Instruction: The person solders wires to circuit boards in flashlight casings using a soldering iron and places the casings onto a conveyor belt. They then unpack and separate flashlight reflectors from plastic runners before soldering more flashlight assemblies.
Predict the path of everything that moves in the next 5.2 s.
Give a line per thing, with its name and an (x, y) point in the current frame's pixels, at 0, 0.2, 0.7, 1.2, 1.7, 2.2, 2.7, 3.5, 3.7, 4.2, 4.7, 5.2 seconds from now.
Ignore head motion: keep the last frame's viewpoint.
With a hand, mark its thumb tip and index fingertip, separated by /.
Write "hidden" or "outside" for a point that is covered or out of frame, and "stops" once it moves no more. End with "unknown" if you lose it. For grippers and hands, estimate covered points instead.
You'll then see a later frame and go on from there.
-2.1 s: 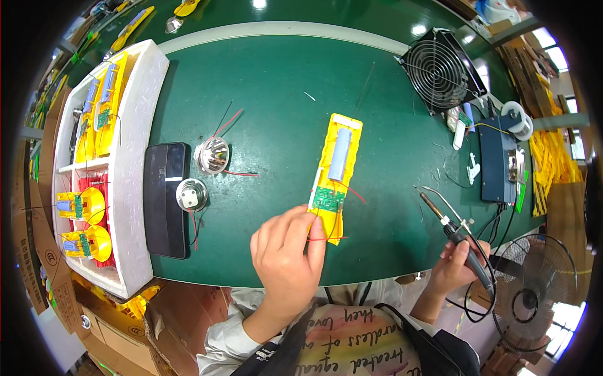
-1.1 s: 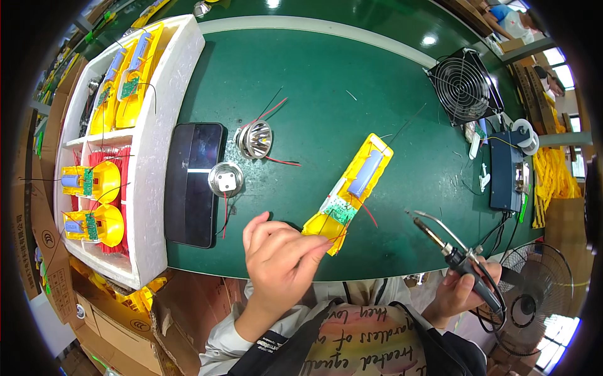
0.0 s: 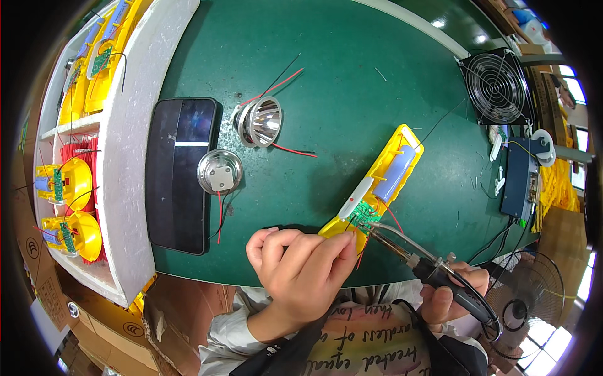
yellow flashlight casing with battery: (376, 189) (375, 189) (376, 190) (377, 189) (380, 196) (381, 191) (381, 192) (381, 193) (381, 191) (395, 159) outside outside
soldering iron: (432, 273) (433, 273) (431, 272) (439, 271) (423, 258) (413, 253) (416, 254) (432, 260) (437, 261) (468, 233) (459, 231) (415, 79)
left hand: (341, 239)/(340, 240) (341, 239)/(340, 240) (340, 238)/(340, 242) (338, 235)/(339, 238) (334, 229)/(334, 231) (334, 231)/(335, 234) unknown
right hand: (432, 296)/(458, 274) (441, 294)/(457, 275) (445, 292)/(458, 275) (457, 296)/(462, 277) (438, 287)/(453, 273) (422, 279)/(438, 265) (425, 280)/(442, 265) (443, 289)/(458, 272) (455, 290)/(467, 273) (491, 250)/(490, 247) (484, 238)/(482, 237) (449, 102)/(435, 98)

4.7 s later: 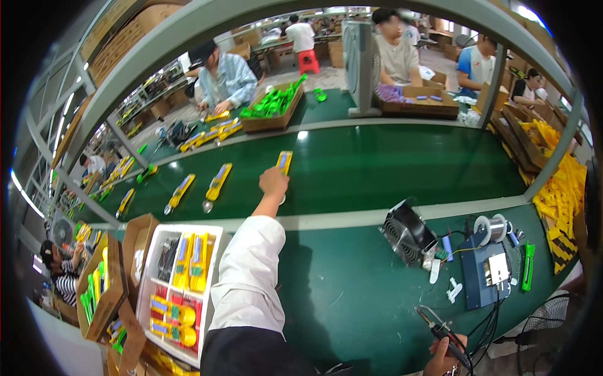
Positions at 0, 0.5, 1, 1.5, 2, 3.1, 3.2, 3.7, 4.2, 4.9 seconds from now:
yellow flashlight casing with battery: (282, 169) (244, 190) stops
soldering iron: (443, 336) (362, 256) (364, 218) (311, 298) stops
left hand: (288, 178)/(278, 174) (244, 299)/(223, 265) outside outside outside outside outside unknown
right hand: (445, 335)/(449, 335) (388, 255)/(379, 257) (368, 207)/(361, 211) (311, 204)/(312, 215) unknown

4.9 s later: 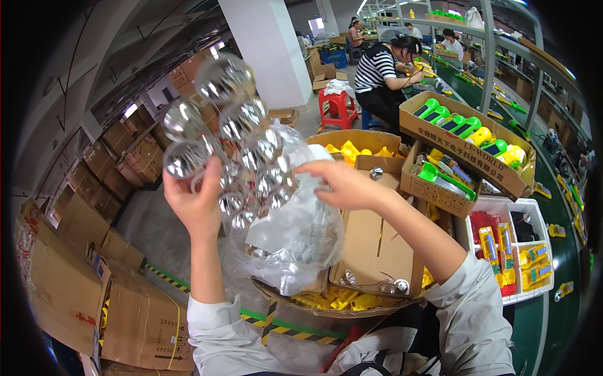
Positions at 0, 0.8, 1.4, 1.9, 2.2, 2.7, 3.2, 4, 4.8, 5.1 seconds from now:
plastic runner of chrome reflectors: (231, 141) (367, 202) (369, 189) (386, 239) (364, 244) (371, 227) (416, 215) (359, 207) (383, 211) (364, 238)
left hand: (216, 161)/(193, 146) (349, 177)/(356, 176) (339, 183)/(343, 176) (364, 207)/(370, 212) (332, 199)/(341, 203) (348, 196)/(352, 199) (371, 207)/(360, 202) (344, 218)/(349, 222) (354, 220)/(354, 215) (370, 225)/(373, 225)
right hand: (325, 181)/(306, 166) (371, 217)/(382, 203) (373, 187)/(396, 151) (398, 184)/(401, 189) (396, 212)/(396, 205) (385, 219)/(397, 216) (438, 203)/(437, 209) (389, 221)/(394, 213) (399, 230)/(404, 240) (373, 257)/(387, 256)

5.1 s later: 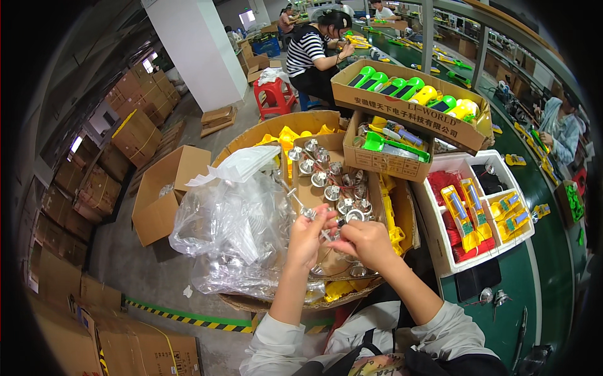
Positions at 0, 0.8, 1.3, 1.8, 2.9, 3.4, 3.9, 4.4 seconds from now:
plastic runner of chrome reflectors: hidden hidden (313, 161) (334, 193) (344, 236) (313, 225) (327, 222) (340, 209)
left hand: (323, 209)/(327, 208) (266, 190)/(264, 192) (271, 148)/(256, 146) (312, 151)/(313, 147) (326, 218)/(338, 224) (282, 207)/(291, 207) (304, 197)/(322, 203) (316, 178)/(321, 169)
right hand: (333, 242)/(348, 237) (330, 213)/(340, 205) (328, 172)/(327, 151) (338, 143)/(348, 125) (346, 161)/(345, 163) (346, 168)/(351, 165) (329, 197)/(327, 204) (348, 194)/(353, 192)

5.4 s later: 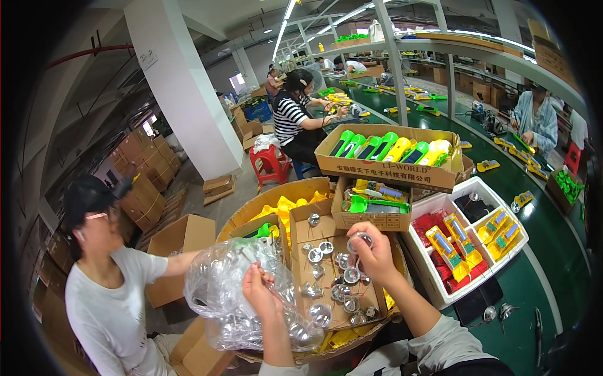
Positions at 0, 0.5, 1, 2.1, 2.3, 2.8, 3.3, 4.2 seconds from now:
clear plastic bag of reflectors: (236, 291) (236, 291) (236, 291) (248, 294) (229, 305) (235, 296) (238, 277) (255, 278)
white foam packing sheet: hidden hidden hidden hidden hidden (240, 290) (232, 265) (288, 280)
plastic runner of chrome reflectors: (283, 301) (305, 285) (276, 265) hidden hidden hidden hidden hidden
left hand: (250, 264)/(257, 262) (268, 255)/(271, 250) (236, 266)/(237, 261) (230, 292)/(225, 283) (171, 271)/(174, 264) (202, 215)/(178, 211) (241, 293)/(238, 296) (237, 319)/(246, 308)
right hand: (348, 241)/(347, 239) (326, 285)/(327, 283) (330, 284)/(326, 256) (273, 237)/(271, 233) (271, 228)/(273, 229) (240, 279)/(236, 275) (258, 279)/(254, 273) (309, 290)/(301, 283)

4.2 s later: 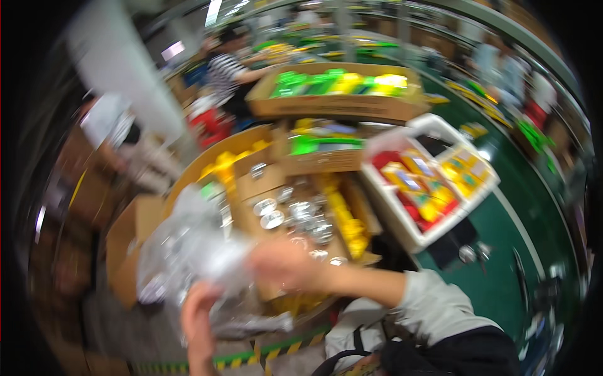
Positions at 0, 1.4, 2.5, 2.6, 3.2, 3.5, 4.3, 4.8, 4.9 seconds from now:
clear plastic bag of reflectors: (193, 263) (180, 286) (200, 292) stops
white foam packing sheet: (224, 258) (173, 210) (173, 210) (173, 210) (173, 210) hidden hidden hidden hidden
plastic runner of chrome reflectors: hidden (171, 299) (293, 160) (317, 187) (315, 297) (312, 287) (315, 263) (298, 260) (277, 258)
left hand: (189, 315)/(194, 301) (202, 299)/(171, 298) outside outside/(183, 371) (282, 282)/(287, 272) (276, 258)/(273, 264) (302, 265)/(315, 258) (270, 260)/(283, 258) (251, 256)/(264, 254)
right hand: (255, 264)/(243, 258) (181, 316)/(168, 281) (364, 161)/(383, 107) (360, 180)/(370, 125) (311, 266)/(308, 249) (309, 254)/(313, 237) (310, 198)/(306, 201) (302, 177)/(303, 176) (311, 159)/(310, 157)

